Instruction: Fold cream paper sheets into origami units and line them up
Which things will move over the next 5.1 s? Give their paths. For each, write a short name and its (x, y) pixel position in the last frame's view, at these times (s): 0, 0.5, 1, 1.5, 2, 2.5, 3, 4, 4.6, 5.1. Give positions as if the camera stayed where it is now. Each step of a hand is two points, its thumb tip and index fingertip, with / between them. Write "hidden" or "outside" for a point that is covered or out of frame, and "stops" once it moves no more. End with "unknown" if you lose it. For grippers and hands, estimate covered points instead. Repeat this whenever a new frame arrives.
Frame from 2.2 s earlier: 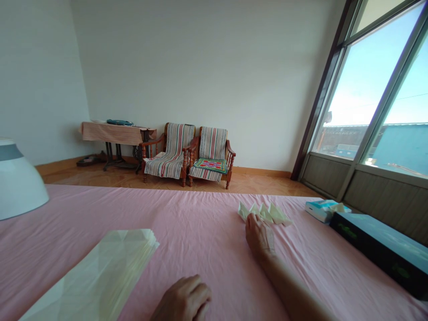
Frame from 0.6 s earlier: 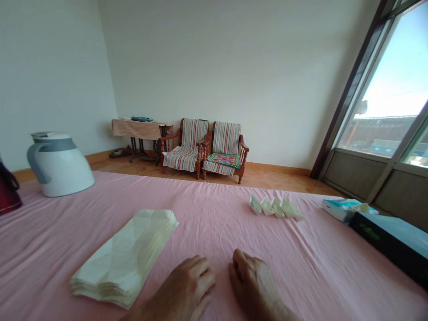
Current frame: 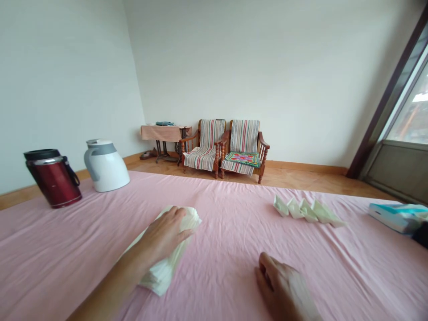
cream paper sheet: (167, 245) (167, 245) (167, 248) (168, 249) (154, 238) (168, 249) (167, 249) (196, 238) (257, 274) (260, 277)
left hand: (189, 230)/(189, 220) (181, 241)/(183, 226) (175, 234)/(170, 244) (179, 228)/(177, 236) (195, 231)/(187, 230) (189, 224)/(184, 232) (188, 226)/(182, 233) (217, 249)/(220, 261) (211, 253)/(236, 245) (229, 267)/(243, 278)
right hand: (260, 267)/(264, 280) (260, 267)/(264, 279) (260, 267)/(264, 280) (261, 266)/(265, 279) (260, 266)/(264, 279) (260, 266)/(265, 280) (260, 266)/(264, 279) (262, 267)/(255, 251) (279, 257)/(270, 258) (279, 263)/(269, 251)

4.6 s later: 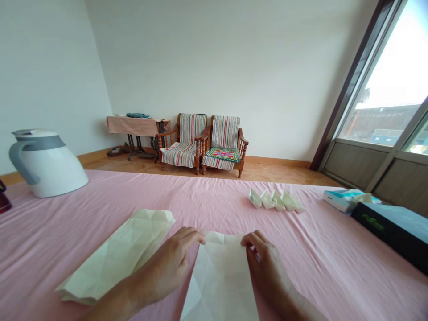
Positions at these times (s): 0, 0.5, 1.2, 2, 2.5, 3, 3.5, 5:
cream paper sheet: (221, 278) (228, 281) (224, 266) (226, 255) (223, 258) (224, 257) (223, 257) (219, 258)
left hand: (182, 257)/(209, 245) (200, 269)/(215, 277) (205, 272)/(209, 283) (203, 254)/(204, 228) (201, 261)/(212, 254) (203, 263)/(212, 263) (201, 262)/(214, 256) (206, 242)/(210, 236)
right hand: (251, 250)/(243, 252) (251, 255)/(242, 245) (242, 280)/(238, 281) (240, 263)/(246, 279) (244, 259)/(249, 277) (246, 257)/(250, 274) (248, 259)/(253, 274) (240, 265)/(229, 253)

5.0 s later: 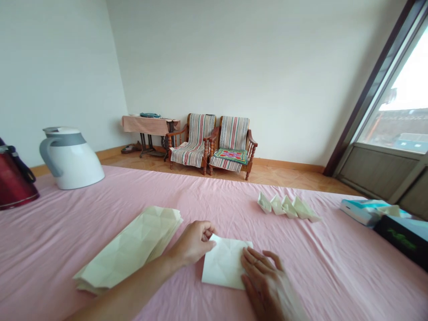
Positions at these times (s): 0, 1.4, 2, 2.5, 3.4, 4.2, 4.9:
left hand: (214, 244)/(218, 239) (200, 240)/(209, 242) (209, 249)/(217, 247) (202, 247)/(214, 242) (203, 241)/(206, 244) (202, 241)/(206, 245) (209, 242)/(212, 251)
right hand: (248, 272)/(237, 257) (248, 272)/(237, 257) (248, 273)/(237, 257) (249, 272)/(237, 257) (249, 273)/(237, 257) (244, 277)/(232, 266) (245, 277)/(233, 265)

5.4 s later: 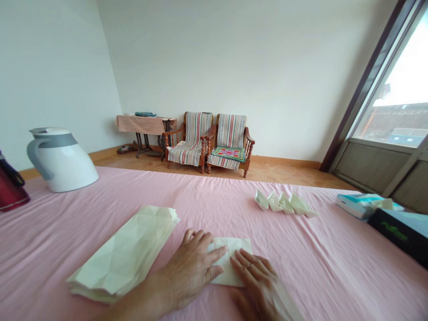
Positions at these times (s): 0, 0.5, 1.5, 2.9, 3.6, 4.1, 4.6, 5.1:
cream paper sheet: (227, 259) (228, 258) (228, 255) (225, 261) (227, 260) (236, 254) (235, 265) (236, 271)
left hand: (222, 270)/(230, 251) (221, 274)/(229, 251) (214, 283)/(226, 250) (208, 296)/(222, 243) (208, 263)/(220, 266) (217, 271)/(229, 265) (218, 281)/(223, 287) (221, 281)/(217, 293)
right hand: (233, 289)/(229, 261) outside/(222, 272) outside/(214, 274) (235, 288)/(235, 250) (246, 287)/(238, 257) (264, 274)/(246, 259) (238, 297)/(222, 294) (236, 308)/(230, 294)

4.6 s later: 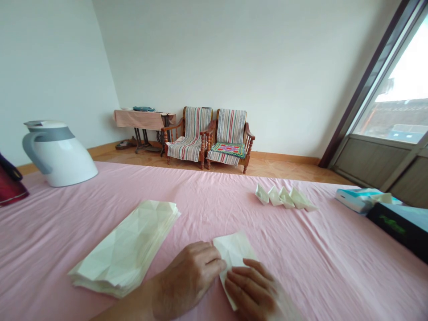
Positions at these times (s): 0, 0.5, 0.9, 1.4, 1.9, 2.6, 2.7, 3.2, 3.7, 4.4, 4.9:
left hand: (220, 272)/(224, 278) (222, 272)/(218, 283) (221, 271)/(222, 281) (216, 268)/(226, 256) (222, 271)/(231, 269) (219, 267)/(226, 270) (219, 267)/(226, 271) (220, 265)/(228, 268) (221, 263)/(229, 269) (214, 249)/(226, 254) (216, 253)/(227, 257)
right hand: (239, 287)/(224, 284) (237, 297)/(231, 285) (247, 283)/(248, 297) (253, 262)/(251, 245) (251, 258)/(251, 237) (249, 255)/(249, 237) (250, 254)/(250, 237) (253, 253)/(254, 238) (245, 275)/(232, 265) (224, 296)/(218, 268) (228, 306)/(223, 268)

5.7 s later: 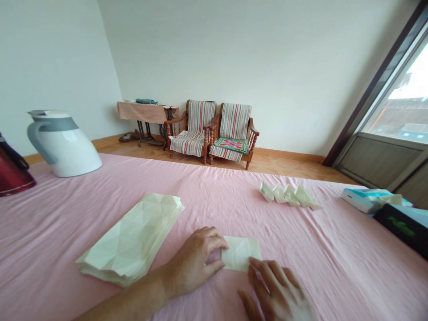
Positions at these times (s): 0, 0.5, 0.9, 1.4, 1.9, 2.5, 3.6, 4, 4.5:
cream paper sheet: (241, 253) (240, 253) (239, 252) (242, 253) (241, 253) (242, 253) (238, 248) (231, 244) (234, 250)
left hand: (221, 265)/(232, 253) (220, 263)/(232, 254) (218, 264)/(231, 254) (218, 263)/(231, 238) (215, 263)/(232, 230) (215, 262)/(230, 217) (224, 259)/(234, 260) (225, 254)/(226, 264) (232, 279)/(223, 283)
right hand: (246, 286)/(247, 270) (256, 271)/(254, 260) (236, 290)/(237, 248) (253, 259)/(255, 237) (257, 257)/(253, 233) (257, 260)/(251, 234) (251, 241)/(244, 247) (255, 254)/(249, 267) (247, 268)/(247, 282)

